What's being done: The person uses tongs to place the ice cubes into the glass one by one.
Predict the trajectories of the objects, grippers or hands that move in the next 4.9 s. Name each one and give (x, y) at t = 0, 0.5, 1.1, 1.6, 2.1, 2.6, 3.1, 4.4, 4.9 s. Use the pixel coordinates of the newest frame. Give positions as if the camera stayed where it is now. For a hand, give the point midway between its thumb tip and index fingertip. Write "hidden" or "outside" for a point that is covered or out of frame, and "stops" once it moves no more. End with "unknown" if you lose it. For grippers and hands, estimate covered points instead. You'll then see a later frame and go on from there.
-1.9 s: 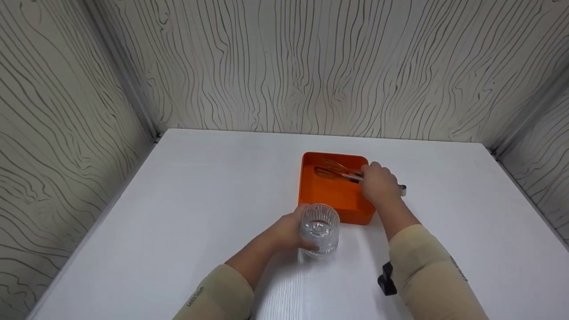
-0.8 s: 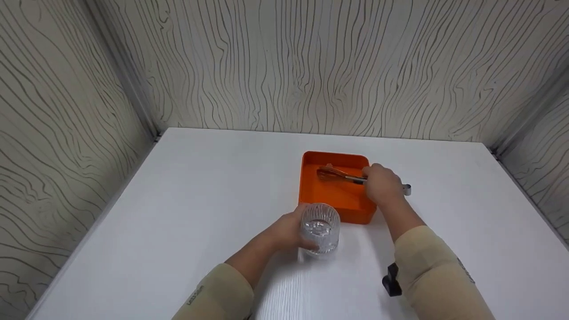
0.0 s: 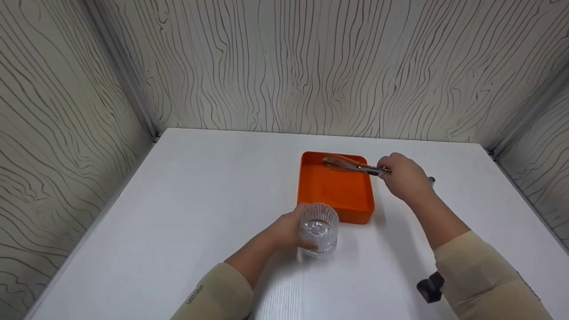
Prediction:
metal tongs: (373, 171) (375, 181) (375, 203) (375, 212) (376, 209) (377, 198) (374, 181) (359, 177) (355, 180)
clear ice cube: (325, 163) (323, 175) (320, 200) (321, 212) hidden hidden hidden hidden hidden
right hand: (385, 182) (389, 194) (389, 215) (391, 223) (390, 221) (390, 211) (385, 193) (374, 185) (367, 190)

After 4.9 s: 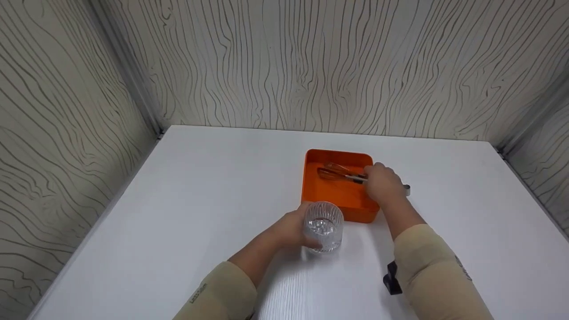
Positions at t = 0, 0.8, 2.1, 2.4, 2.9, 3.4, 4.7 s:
metal tongs: (360, 179) (362, 181) (376, 194) (380, 203) (382, 208) (382, 202) (359, 188)
clear ice cube: (330, 166) (323, 178) (322, 189) (324, 201) hidden hidden hidden
right hand: (372, 189) (373, 190) (390, 206) (395, 214) (400, 219) (399, 214) (373, 200)

